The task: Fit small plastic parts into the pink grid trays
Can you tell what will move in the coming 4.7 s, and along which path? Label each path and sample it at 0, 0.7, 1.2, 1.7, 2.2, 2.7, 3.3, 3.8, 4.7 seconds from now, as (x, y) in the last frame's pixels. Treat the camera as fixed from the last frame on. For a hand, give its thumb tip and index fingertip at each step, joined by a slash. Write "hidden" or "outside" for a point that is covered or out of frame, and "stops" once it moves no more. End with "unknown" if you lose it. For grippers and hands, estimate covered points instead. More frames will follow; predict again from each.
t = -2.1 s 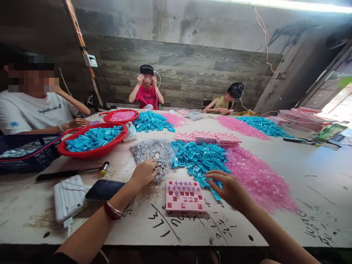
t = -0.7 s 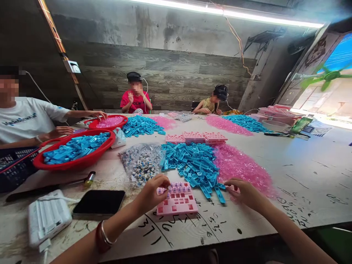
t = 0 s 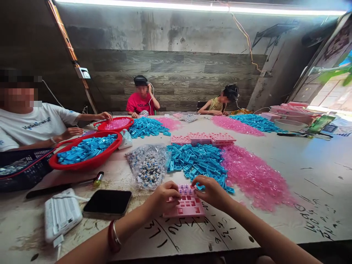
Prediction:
pink grid tray: (184, 202) (182, 202) (182, 202) (183, 202) (183, 202) (182, 202) (180, 204) (179, 204) (178, 206)
left hand: (178, 202)/(182, 201) (178, 200)/(181, 203) (176, 199)/(181, 200) (176, 199)/(180, 201) (177, 196)/(180, 200) (176, 200)/(180, 194) (174, 198)/(176, 196) stops
right hand: (197, 190)/(192, 189) (194, 190)/(189, 191) (192, 190)/(188, 191) (193, 191)/(188, 192) (193, 191)/(188, 192) (190, 189)/(188, 186) (178, 200)/(177, 195) (176, 199)/(175, 200) (178, 198)/(177, 206)

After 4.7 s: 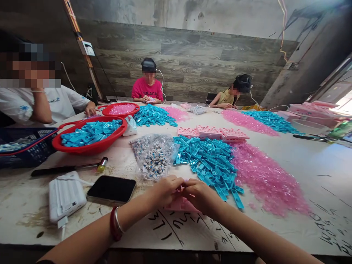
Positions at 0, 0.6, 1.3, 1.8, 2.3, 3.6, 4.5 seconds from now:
left hand: (182, 193)/(183, 191) (163, 164)/(167, 164) (180, 182)/(180, 172) (190, 194)/(184, 185) (180, 191)/(183, 191) (176, 190)/(186, 191) (179, 192)/(187, 191)
right hand: (184, 192)/(182, 200) (198, 189)/(189, 186) (191, 185)/(186, 177) (184, 193)/(183, 193) (192, 193)/(187, 193) (187, 190)/(186, 191) (246, 193)/(246, 186)

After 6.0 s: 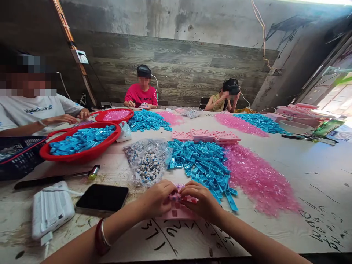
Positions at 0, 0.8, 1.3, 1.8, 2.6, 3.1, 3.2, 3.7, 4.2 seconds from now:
pink grid tray: (179, 204) (180, 204) (181, 206) (181, 204) (182, 204) (183, 210) (183, 210) (181, 212) (176, 206)
left hand: (171, 202)/(178, 197) (179, 201)/(179, 198) (182, 199)/(179, 203) (179, 199)/(176, 202) (176, 201)/(177, 198) (181, 214)/(181, 181) (182, 218)/(182, 184) (182, 216)/(180, 191) (146, 168)/(153, 165)
right hand: (180, 202)/(180, 201) (180, 201)/(180, 204) (178, 200)/(179, 206) (181, 199)/(178, 205) (178, 200)/(180, 183) (184, 212)/(188, 197) (184, 214)/(188, 199) (180, 216)/(182, 200) (178, 205)/(178, 190)

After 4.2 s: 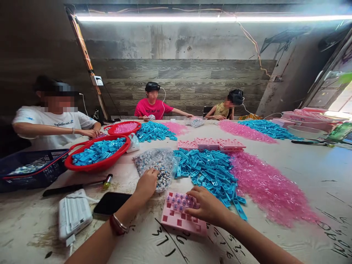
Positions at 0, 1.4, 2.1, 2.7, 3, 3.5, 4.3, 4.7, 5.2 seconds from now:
left hand: (155, 176)/(161, 173) (192, 213)/(194, 209) (187, 207)/(187, 205) (185, 209)/(184, 207) (185, 208)/(185, 207) (184, 209)/(184, 208) (183, 210)/(183, 203) (182, 209)/(181, 205) (185, 208)/(182, 211)
right hand: (187, 212)/(186, 198) (254, 189)/(249, 187) (216, 194)/(210, 192) (199, 210)/(193, 207) (199, 216)/(193, 212) (199, 216)/(193, 215) (190, 208)/(185, 205) (188, 210)/(183, 209) (186, 209)/(186, 215)

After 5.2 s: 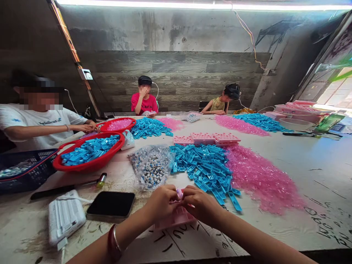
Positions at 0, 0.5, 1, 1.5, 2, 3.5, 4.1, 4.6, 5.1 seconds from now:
pink grid tray: (177, 211) (177, 211) (177, 211) (177, 211) (177, 211) (177, 211) (177, 211) (171, 206) (179, 196)
left hand: (181, 203)/(178, 207) (181, 206)/(180, 209) (183, 205)/(181, 209) (181, 204)/(182, 211) (180, 201)/(177, 205) (153, 180)/(157, 178) (152, 180)/(159, 176) (154, 179)/(158, 178) (154, 177)/(156, 178)
right hand: (182, 204)/(182, 210) (182, 203)/(182, 211) (183, 202)/(183, 210) (183, 204)/(183, 212) (184, 205)/(181, 211) (237, 185)/(230, 185) (212, 187)/(204, 184) (187, 214)/(176, 218) (194, 196)/(184, 196)

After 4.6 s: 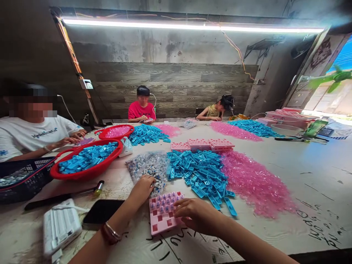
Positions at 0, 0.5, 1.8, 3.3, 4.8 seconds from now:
pink grid tray: (168, 212) (176, 202) (175, 205) (175, 206) (179, 206)
left hand: (152, 185)/(155, 185) (151, 184)/(154, 184) (178, 208)/(180, 210) (176, 201)/(179, 200) (181, 208)/(182, 195)
right hand: (184, 220)/(174, 225) (191, 202)/(181, 202) (181, 208)/(179, 213) (183, 205)/(178, 210) (189, 200)/(186, 202)

